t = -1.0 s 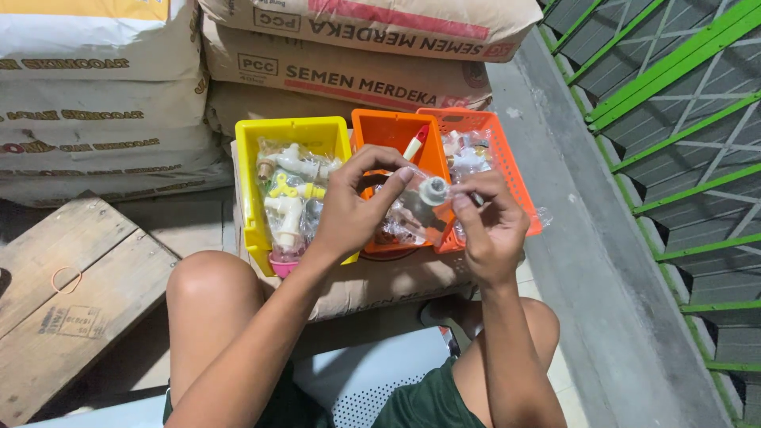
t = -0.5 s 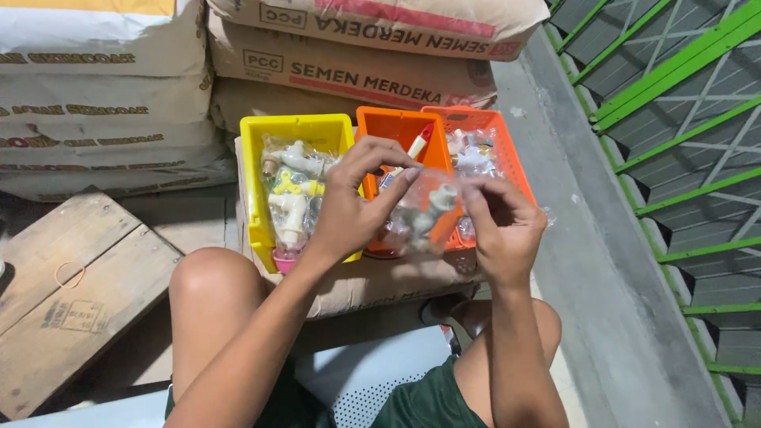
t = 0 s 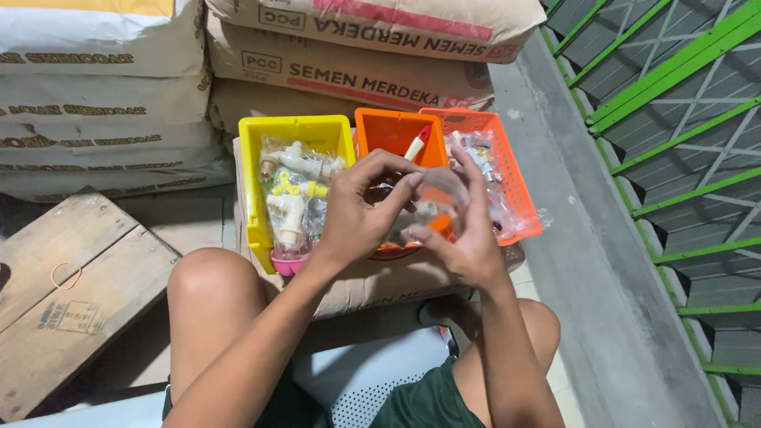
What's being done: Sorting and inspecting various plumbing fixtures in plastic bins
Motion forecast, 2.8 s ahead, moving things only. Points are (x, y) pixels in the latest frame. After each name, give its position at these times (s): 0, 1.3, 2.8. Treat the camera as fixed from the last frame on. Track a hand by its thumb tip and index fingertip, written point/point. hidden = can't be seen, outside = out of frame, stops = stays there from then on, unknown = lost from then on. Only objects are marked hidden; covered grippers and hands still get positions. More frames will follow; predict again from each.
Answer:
gray plastic faucet in a clear bag: (423, 212) (462, 202) (432, 194)
left hand: (415, 177)/(423, 171) (431, 205)/(443, 195) (411, 196)/(419, 186)
right hand: (408, 229)/(456, 147) (475, 187)/(480, 166) (464, 195)/(446, 192)

